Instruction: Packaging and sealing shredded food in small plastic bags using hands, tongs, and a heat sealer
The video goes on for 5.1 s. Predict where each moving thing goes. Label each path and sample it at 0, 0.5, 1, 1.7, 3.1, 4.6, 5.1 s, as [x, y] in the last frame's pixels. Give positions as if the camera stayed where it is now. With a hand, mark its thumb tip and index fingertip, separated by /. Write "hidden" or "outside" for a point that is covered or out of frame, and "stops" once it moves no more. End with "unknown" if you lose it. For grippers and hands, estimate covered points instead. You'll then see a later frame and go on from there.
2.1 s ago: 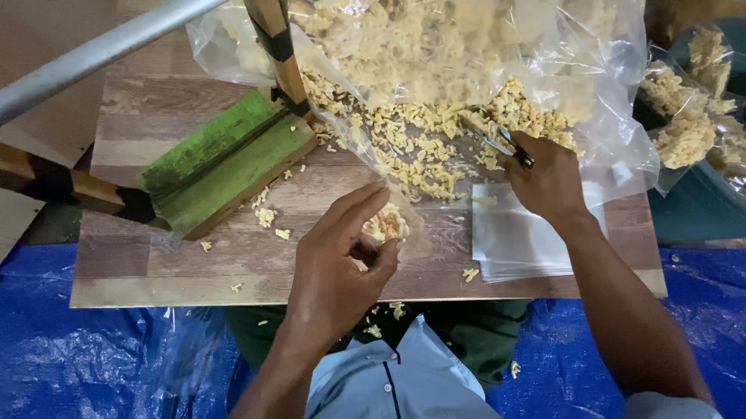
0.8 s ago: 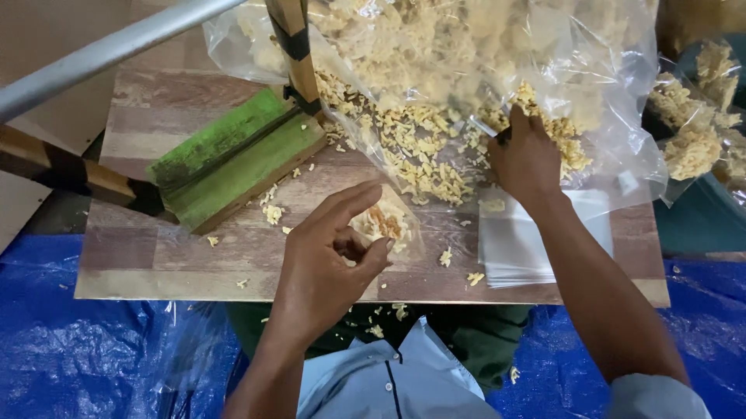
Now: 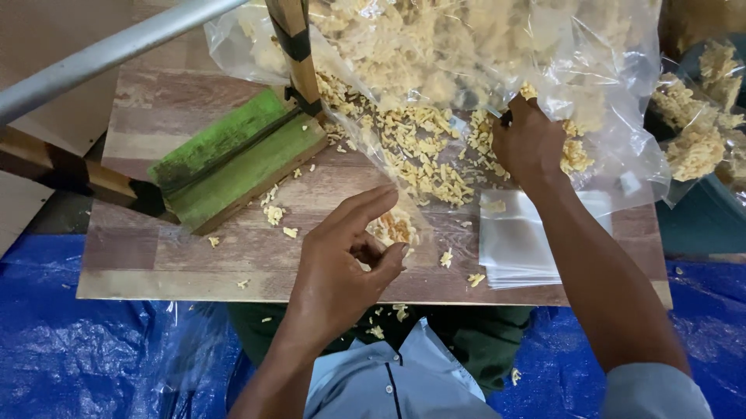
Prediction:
metal tongs with black handle: [499, 121] [517, 127] [525, 167] [463, 175] [477, 166] stops
small clear plastic bag of shredded food: [392, 230] [397, 222] [400, 209] [410, 209] [387, 215] [373, 213] [369, 217]
left hand: [400, 255]/[395, 197] [405, 246]/[405, 186] [404, 230]/[412, 173] [399, 218]/[402, 163] [366, 219]/[391, 179] [335, 213]/[335, 213] [331, 214]/[331, 210]
right hand: [501, 121]/[512, 117] [520, 138]/[523, 116] [542, 188]/[534, 147] [485, 220]/[467, 158] [406, 219]/[411, 215] [437, 186]/[435, 189] [432, 192]/[424, 196]

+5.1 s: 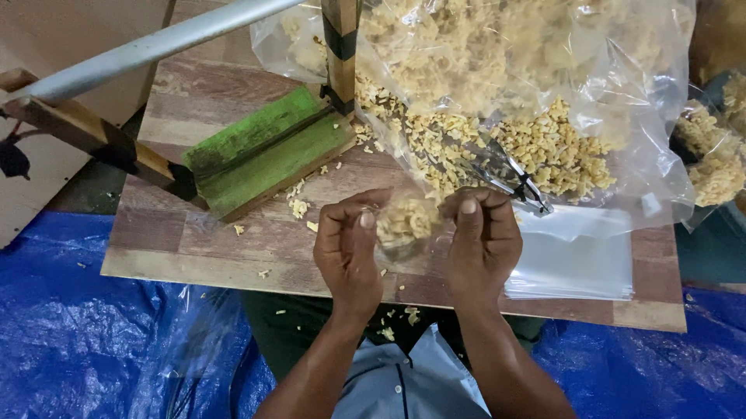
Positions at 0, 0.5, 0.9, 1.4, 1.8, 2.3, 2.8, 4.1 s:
left hand: [373, 216]/[372, 211] [378, 216]/[377, 212] [374, 214]/[374, 204] [395, 216]/[387, 186] [362, 201]/[374, 201] [395, 217]/[379, 181] [384, 210]/[378, 191] [369, 205]/[395, 199]
right hand: [472, 200]/[463, 204] [474, 203]/[465, 192] [473, 210]/[468, 210] [468, 210]/[465, 213] [468, 210]/[467, 218] [472, 213]/[473, 218] [471, 209]/[471, 218] [466, 202]/[449, 204]

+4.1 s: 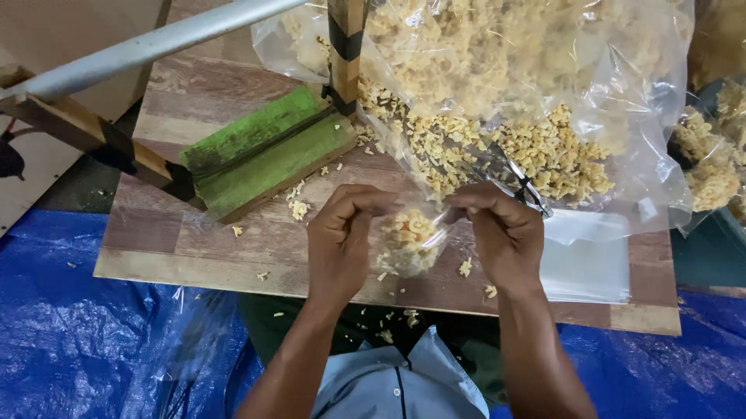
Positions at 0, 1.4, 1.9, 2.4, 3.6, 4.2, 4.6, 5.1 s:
small clear plastic bag of shredded food: [410, 233] [415, 229] [395, 225] [341, 190] [254, 123] [249, 120] [247, 119] [256, 135]
left hand: [371, 204]/[398, 199] [388, 218]/[392, 190] [359, 215]/[366, 192] [300, 167]/[302, 163] [163, 111]/[174, 107] [156, 110]/[169, 110] [152, 109]/[164, 105] [163, 127]/[171, 128]
right hand: [468, 202]/[451, 204] [460, 218]/[459, 193] [441, 214]/[439, 188] [384, 156]/[381, 150] [308, 58]/[301, 59] [299, 53]/[294, 54] [299, 49]/[296, 52] [312, 71]/[308, 79]

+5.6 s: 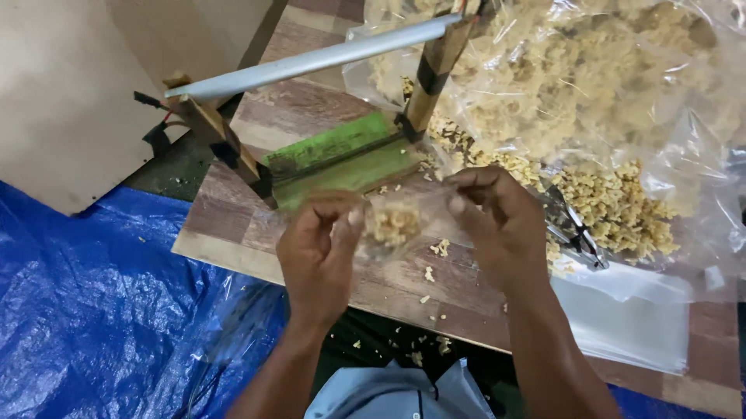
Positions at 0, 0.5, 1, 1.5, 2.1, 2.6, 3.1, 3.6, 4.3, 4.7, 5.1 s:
small clear plastic bag of shredded food: [394, 225] [421, 303] [497, 353] hidden hidden hidden hidden hidden hidden hidden hidden
small clear plastic bag: hidden hidden hidden hidden [649, 322] [645, 318] [638, 320] [544, 286] [478, 263] [468, 267] [468, 246]
left hand: [359, 208]/[362, 209] [392, 286]/[387, 289] [392, 256]/[393, 259] [426, 274]/[431, 274] [521, 332]/[520, 328] [531, 342]/[533, 337] [572, 349]/[585, 315] [494, 290]/[497, 280] [458, 308]/[447, 306] [467, 304]/[475, 303] [448, 281]/[469, 249]
right hand: [452, 205]/[453, 191] [485, 283]/[489, 277] [538, 331]/[532, 326] outside [586, 341]/[589, 323] [590, 342]/[587, 321] [613, 351]/[609, 333] [600, 320]/[655, 310] [487, 303]/[488, 291] [496, 287]/[503, 270] [595, 260]/[612, 230]

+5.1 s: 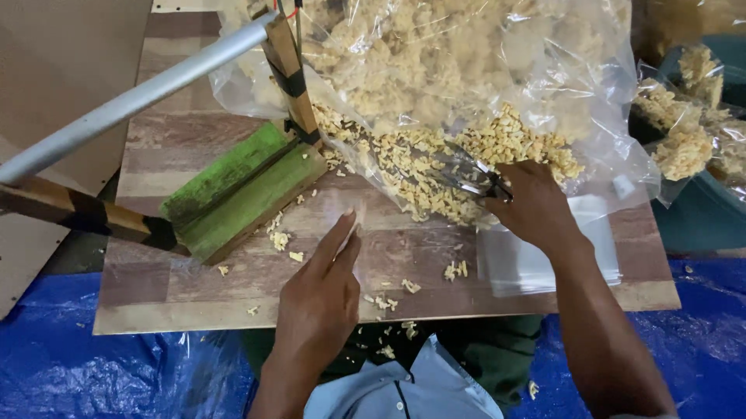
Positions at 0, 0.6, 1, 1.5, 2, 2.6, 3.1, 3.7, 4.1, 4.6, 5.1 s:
metal tongs with black handle: [480, 178] [455, 124] [416, 82] [400, 75] [398, 70] [495, 158] [477, 148] [443, 162] [530, 218] [537, 268] [515, 266]
small clear plastic bag: [356, 239] [364, 266] [363, 267] [359, 268] [365, 273] [370, 268] [349, 270] [369, 244] [390, 217] [432, 227] [401, 227]
left hand: [347, 280]/[356, 242] [370, 281]/[354, 248] [357, 291]/[358, 260] [357, 296]/[358, 267] [362, 304]/[363, 278] [357, 290]/[366, 258] [330, 295]/[343, 262] [387, 275]/[363, 235] [443, 246]/[423, 208] [466, 250]/[452, 209] [459, 265]/[474, 226]
right hand: [493, 205]/[499, 172] [449, 143]/[463, 127] [403, 88]/[406, 87] [409, 83]/[411, 70] [412, 79]/[411, 62] [510, 181]/[509, 146] [498, 168]/[493, 144] [460, 167]/[453, 164] [548, 237]/[531, 229] [542, 295]/[549, 259] [519, 283]/[512, 261]

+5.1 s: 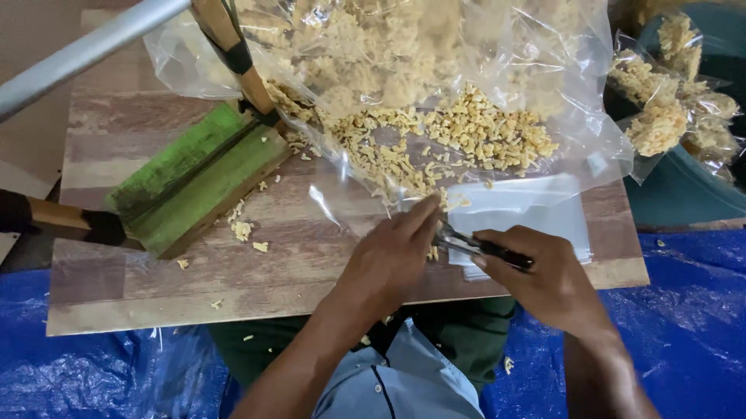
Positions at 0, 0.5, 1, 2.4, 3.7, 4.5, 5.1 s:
metal tongs with black handle: [478, 247] [456, 174] [369, 127] [459, 257] [431, 120] [490, 218] [452, 235]
small clear plastic bag: [361, 209] [311, 208] [312, 216] [366, 213] [316, 217] [328, 201] [338, 199]
left hand: [422, 248]/[437, 206] [361, 236]/[360, 184] [341, 236]/[329, 204] [398, 265]/[401, 251] [358, 251]/[368, 233] [380, 217]/[389, 190] [382, 237]/[391, 198]
right hand: [482, 265]/[476, 241] [471, 194]/[469, 175] [384, 130]/[385, 124] [481, 275]/[469, 260] [431, 123]/[440, 106] [505, 240]/[499, 201] [467, 255]/[456, 221]

